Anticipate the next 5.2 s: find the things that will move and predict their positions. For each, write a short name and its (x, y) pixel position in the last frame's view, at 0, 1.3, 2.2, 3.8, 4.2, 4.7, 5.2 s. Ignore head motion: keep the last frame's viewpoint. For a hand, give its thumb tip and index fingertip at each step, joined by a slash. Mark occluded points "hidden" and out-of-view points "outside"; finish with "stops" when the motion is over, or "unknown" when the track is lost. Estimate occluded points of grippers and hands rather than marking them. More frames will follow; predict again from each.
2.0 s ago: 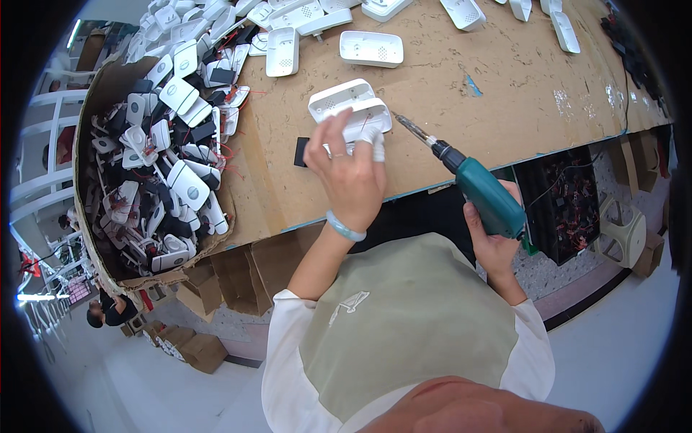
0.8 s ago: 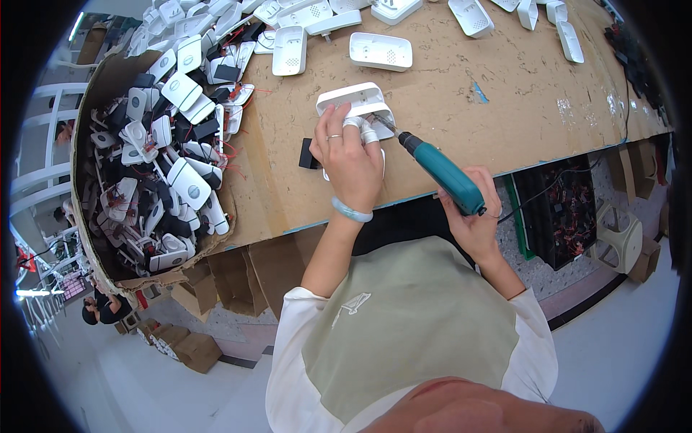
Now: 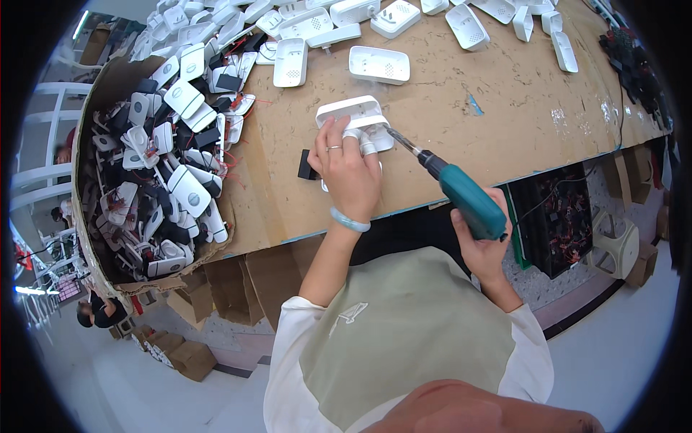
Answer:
green soldering gun: (466, 195) (486, 180) (507, 182) (483, 186) (481, 191) (492, 195) (484, 191)
white plastic housing shell: (367, 140) (328, 265) hidden hidden hidden hidden hidden
white cover with wires and black module: (351, 176) (330, 282) hidden hidden hidden hidden hidden
white cover with wires and black module: hidden hidden hidden (200, 159) (302, 195) (309, 204) (333, 165)
left hand: (362, 143)/(355, 132) (326, 273)/(319, 273) (257, 160)/(256, 144) (155, 180)/(146, 164) (298, 181)/(299, 155) (308, 212)/(315, 198) (348, 163)/(349, 145)
right hand: (453, 211)/(464, 202) (463, 207)/(478, 188) (476, 203)/(494, 186) (460, 203)/(478, 190) (457, 209)/(477, 190) (463, 216)/(480, 195) (459, 208)/(473, 190)

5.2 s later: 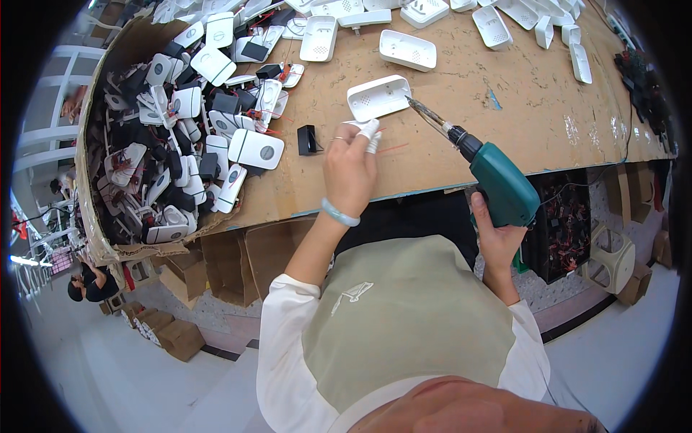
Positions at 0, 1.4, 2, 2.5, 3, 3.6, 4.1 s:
green soldering gun: (501, 180) (456, 165) (452, 164) (451, 164) (448, 164) (487, 182) (510, 190)
white cover with wires and black module: (354, 141) (381, 143) stops
left hand: (369, 140)/(372, 123) (385, 124)/(379, 121) (387, 124)/(380, 120) (388, 124)/(381, 119) (387, 123)/(380, 119) (386, 122)/(378, 119) (395, 128)/(387, 127)
right hand: (476, 194)/(490, 179) (451, 184)/(465, 173) (448, 180)/(462, 170) (449, 180)/(461, 172) (451, 184)/(462, 171) (468, 194)/(480, 185) (485, 201)/(498, 192)

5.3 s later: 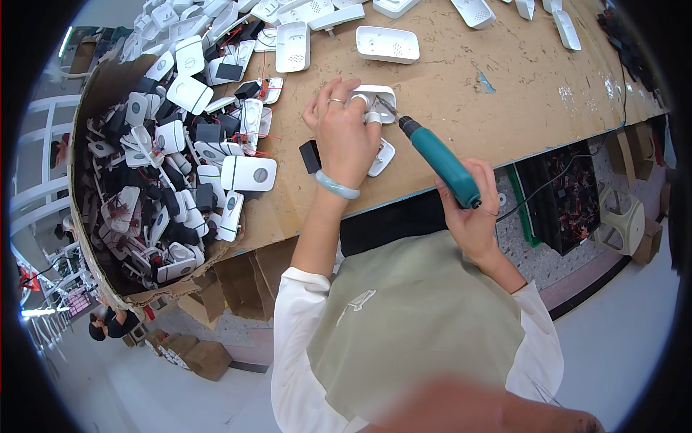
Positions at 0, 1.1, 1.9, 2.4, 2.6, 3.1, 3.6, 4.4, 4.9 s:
green soldering gun: (441, 162) (440, 162) (444, 164) (437, 165) (434, 166) (444, 169) (489, 179) (518, 170) (495, 155)
white plastic housing shell: (364, 104) (366, 103) (366, 103) (367, 103) (366, 103) (367, 103) (365, 103) (325, 217) (336, 260)
white cover with wires and black module: (377, 158) (377, 158) (377, 158) (377, 158) (377, 158) (377, 158) (377, 158) (349, 241) (343, 274)
left hand: (368, 118)/(362, 113) (370, 117)/(368, 109) (370, 119)/(365, 113) (370, 119)/(366, 114) (370, 119)/(368, 111) (371, 118)/(369, 112) (371, 119)/(366, 113) (325, 218)/(337, 187) (333, 265)/(331, 266)
right hand: (446, 184)/(455, 165) (450, 184)/(456, 164) (450, 185)/(458, 166) (450, 188)/(454, 165) (449, 188)/(453, 167) (453, 190)/(460, 170) (468, 192)/(481, 183) (488, 186)/(505, 174) (473, 176)/(482, 161)

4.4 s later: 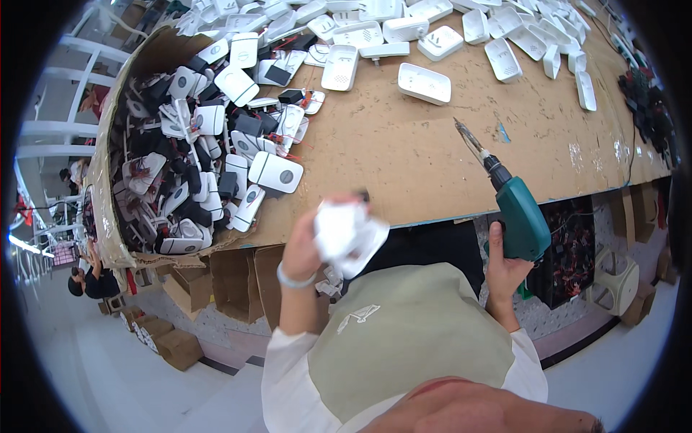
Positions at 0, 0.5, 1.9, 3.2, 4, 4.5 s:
green soldering gun: (520, 213) (501, 197) (532, 185) (529, 201) (514, 211) (517, 208)
white plastic housing shell: (338, 227) (330, 280) hidden hidden hidden hidden
white cover with wires and black module: (363, 247) (335, 294) hidden hidden hidden hidden
white cover with wires and black module: hidden hidden (287, 141) (329, 167) stops
left hand: (340, 228)/(355, 203) (326, 284)/(323, 285) (296, 156)/(295, 153) (370, 179)/(368, 170) (313, 166)/(309, 146) (293, 177)/(287, 164)
right hand: (491, 224)/(508, 216) (479, 213)/(489, 201) (505, 200)/(511, 189) (499, 213)/(508, 206) (486, 225)/(497, 215) (488, 222)/(499, 212)

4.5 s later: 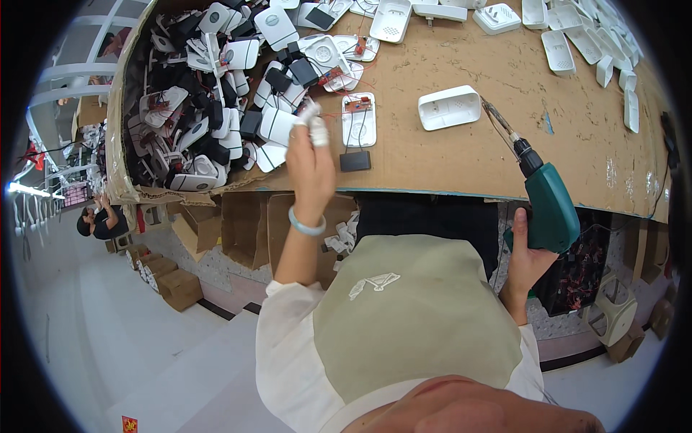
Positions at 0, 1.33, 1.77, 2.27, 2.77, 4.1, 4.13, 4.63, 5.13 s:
green soldering gun: (549, 202) (522, 200) (519, 199) (525, 197) (522, 196) (495, 178) stops
white cover with wires and black module: (359, 119) (359, 119) (366, 116) (385, 160) stops
left hand: (324, 123)/(320, 108) (395, 138)/(385, 118) (364, 120)/(351, 107) (357, 73)/(344, 70) (365, 73)/(348, 68) (426, 129)/(421, 123) stops
right hand: (519, 209)/(530, 202) (502, 210)/(515, 202) (496, 208)/(507, 200) (499, 206)/(512, 200) (498, 207)/(508, 200) (489, 190)/(500, 185) stops

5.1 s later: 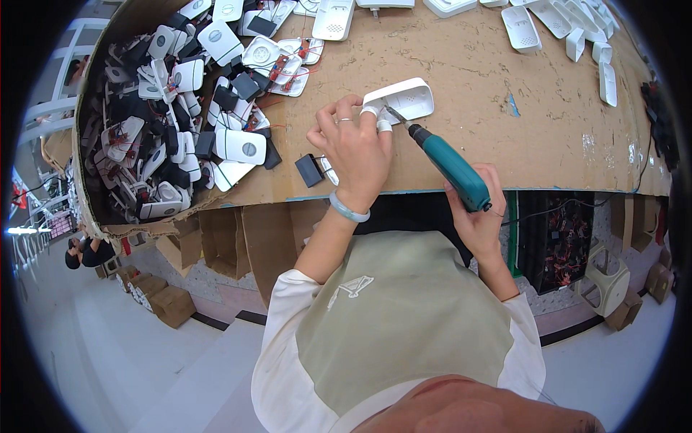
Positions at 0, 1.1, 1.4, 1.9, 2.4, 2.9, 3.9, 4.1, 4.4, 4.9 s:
green soldering gun: (453, 169) (489, 185) (485, 183) (467, 167) (455, 162) (451, 162) (477, 175) (488, 181) (508, 184) (521, 178)
white plastic housing shell: (399, 102) (399, 102) (399, 102) (397, 101) (397, 103) (397, 103) (397, 103) (399, 102) (387, 109) (309, 216)
white cover with wires and black module: (338, 165) (338, 165) (356, 154) (340, 160) (340, 160) (340, 160) (340, 160) (340, 160) (351, 160) (302, 242)
left hand: (379, 125)/(371, 119) (345, 149)/(293, 117) (357, 142)/(350, 128) (377, 116)/(368, 109) (380, 118)/(372, 106) (380, 119)/(373, 105) (381, 118)/(373, 104) (380, 117)/(373, 105) (367, 135)/(361, 123) (303, 232)/(307, 228)
right hand: (450, 182)/(459, 177) (466, 199)/(481, 190) (463, 196)/(479, 188) (454, 185)/(466, 177) (448, 178)/(463, 168) (447, 179)/(460, 168) (461, 190)/(473, 182) (468, 194)/(481, 188) (481, 199)/(498, 189) (491, 193)/(503, 182)

